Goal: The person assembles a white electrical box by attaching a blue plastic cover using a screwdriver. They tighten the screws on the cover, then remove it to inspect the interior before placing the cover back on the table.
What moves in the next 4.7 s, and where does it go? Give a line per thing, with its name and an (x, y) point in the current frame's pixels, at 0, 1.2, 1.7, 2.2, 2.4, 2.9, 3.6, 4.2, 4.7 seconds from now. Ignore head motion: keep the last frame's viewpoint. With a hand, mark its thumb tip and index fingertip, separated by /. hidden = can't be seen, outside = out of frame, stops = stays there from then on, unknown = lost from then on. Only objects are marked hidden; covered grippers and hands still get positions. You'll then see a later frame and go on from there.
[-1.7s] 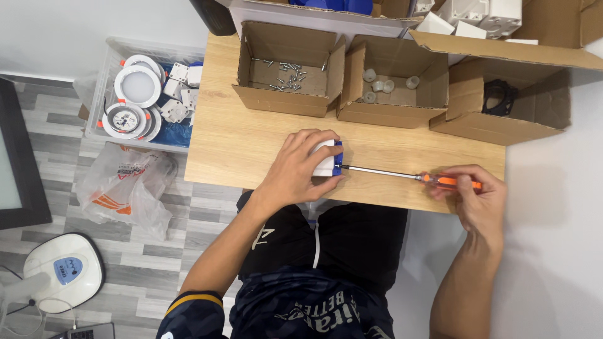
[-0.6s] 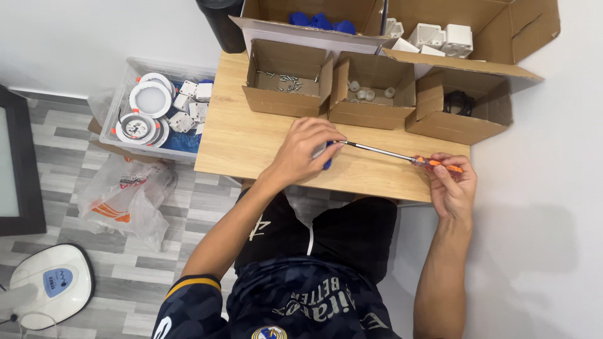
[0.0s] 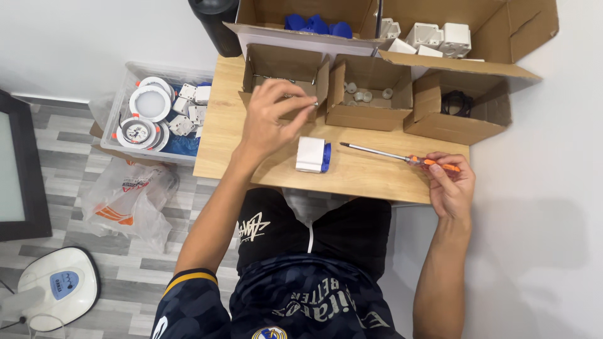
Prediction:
orange-handled screwdriver: (403, 157) (405, 171) (399, 178) (395, 175) (396, 174) (395, 172) (395, 171) (394, 173) (393, 176)
blue socket cover with black core: (326, 157) (329, 144) stops
left hand: (311, 107)/(314, 106) (335, 164)/(327, 145) (332, 156)/(330, 143) (331, 156)/(331, 145) (330, 156)/(332, 145) (327, 157)/(332, 145) stops
right hand: (431, 164)/(438, 161) (442, 174)/(442, 171) (435, 175)/(436, 175) (429, 164)/(426, 174) (428, 166)/(427, 176) (419, 182)/(427, 176) (420, 177)/(428, 166) (423, 174)/(427, 166) (427, 162)/(416, 174)

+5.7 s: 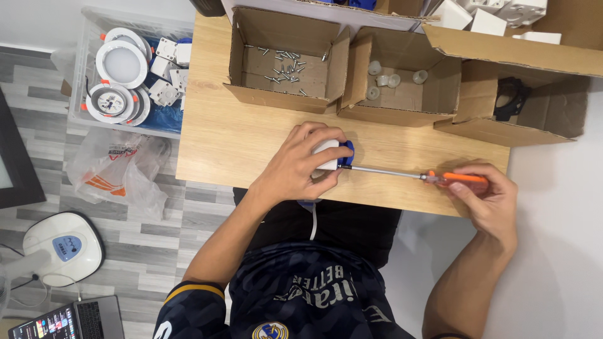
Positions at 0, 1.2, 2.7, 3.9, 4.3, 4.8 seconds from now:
orange-handled screwdriver: (418, 176) (417, 173) (417, 179) (446, 170) (484, 141) (418, 105)
small silver screw: (342, 167) (342, 166) (343, 167) (359, 152) (354, 105) (323, 63)
left hand: (340, 167)/(350, 154) (338, 166)/(350, 153) (338, 165)/(351, 154) (341, 172)/(336, 131) (340, 175)/(336, 139) (339, 169)/(340, 152)
right hand: (452, 184)/(458, 173) (442, 188)/(458, 163) (454, 193)/(449, 168) (499, 188)/(511, 181) (564, 177)/(585, 159) (467, 129)/(488, 126)

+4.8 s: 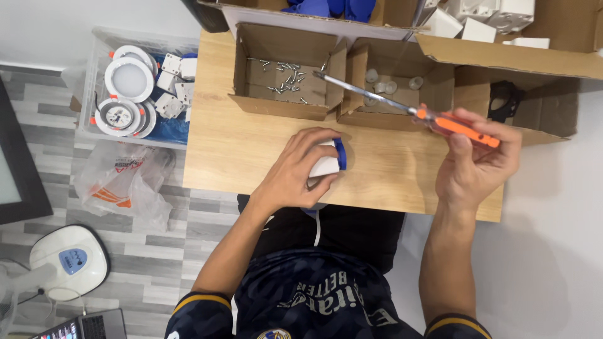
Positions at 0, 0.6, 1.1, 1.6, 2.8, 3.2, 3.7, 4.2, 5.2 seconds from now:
orange-handled screwdriver: (410, 110) (430, 178) (423, 180) (419, 182) (411, 181) (412, 180) (412, 181) (411, 176) (413, 176)
right hand: (457, 131)/(478, 128) (490, 182)/(492, 178) (476, 183)/(478, 178) (469, 183)/(471, 178) (447, 181)/(438, 174) (445, 190)/(452, 181) (452, 172)/(448, 177) (441, 192)/(450, 159) (453, 180)/(454, 173)

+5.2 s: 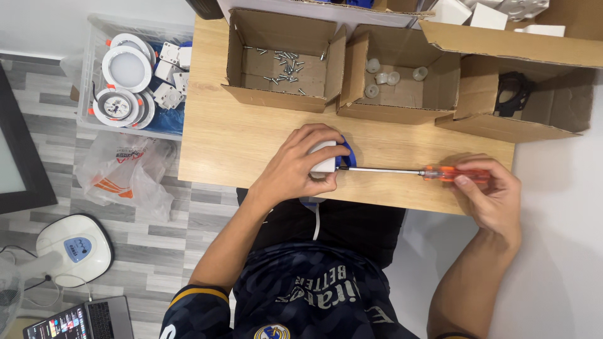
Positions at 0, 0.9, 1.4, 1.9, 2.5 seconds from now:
right hand: (458, 176)/(460, 169) (447, 188)/(460, 175) (450, 185)/(453, 175) (463, 169)/(444, 173) (466, 190)/(486, 187)

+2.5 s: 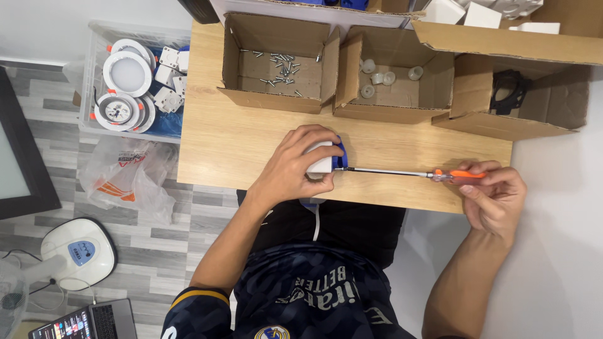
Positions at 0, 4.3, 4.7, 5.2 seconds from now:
orange-handled screwdriver: (424, 174) (407, 147) stops
left hand: (331, 168)/(340, 155) (198, 266)/(192, 290) (312, 166)/(302, 143) (329, 150)/(335, 138)
right hand: (464, 189)/(484, 185) (432, 164)/(445, 158) (386, 169)/(396, 152) (337, 176)/(342, 134)

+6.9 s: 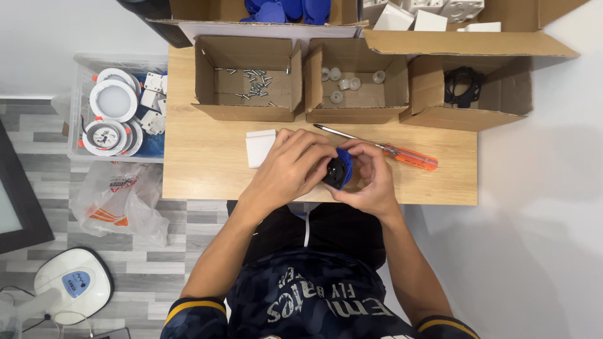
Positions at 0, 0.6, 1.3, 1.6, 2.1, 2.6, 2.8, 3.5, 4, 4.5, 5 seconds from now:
orange-handled screwdriver: (379, 146) (379, 146) (379, 146) (379, 146) (380, 147) (393, 189) (374, 197) (370, 197) (368, 215) (370, 220) (367, 213)
blue socket cover with black core: (339, 169) (343, 174) (342, 160) (348, 165) (317, 154) (313, 159) (313, 161) (313, 165) stops
black gasket ring: (337, 164) (402, 121) (461, 87) stops
left hand: (329, 156)/(334, 154) (391, 120)/(398, 115) (378, 160)/(373, 125) (364, 185)/(348, 142) (337, 173)/(321, 139) (327, 166)/(319, 145) (325, 166)/(321, 147) (321, 172)/(323, 154) (321, 177)/(326, 163) (319, 175)/(323, 159) (318, 179)/(320, 161)
right hand: (324, 186)/(352, 151) (327, 182)/(351, 150) (327, 183)/(361, 149) (337, 171)/(361, 153) (380, 159)/(386, 143) (392, 203)/(391, 183) (381, 214)/(372, 194) (375, 213)/(368, 196) (381, 220)/(361, 208) (382, 224)/(361, 209) (366, 225)/(361, 201)

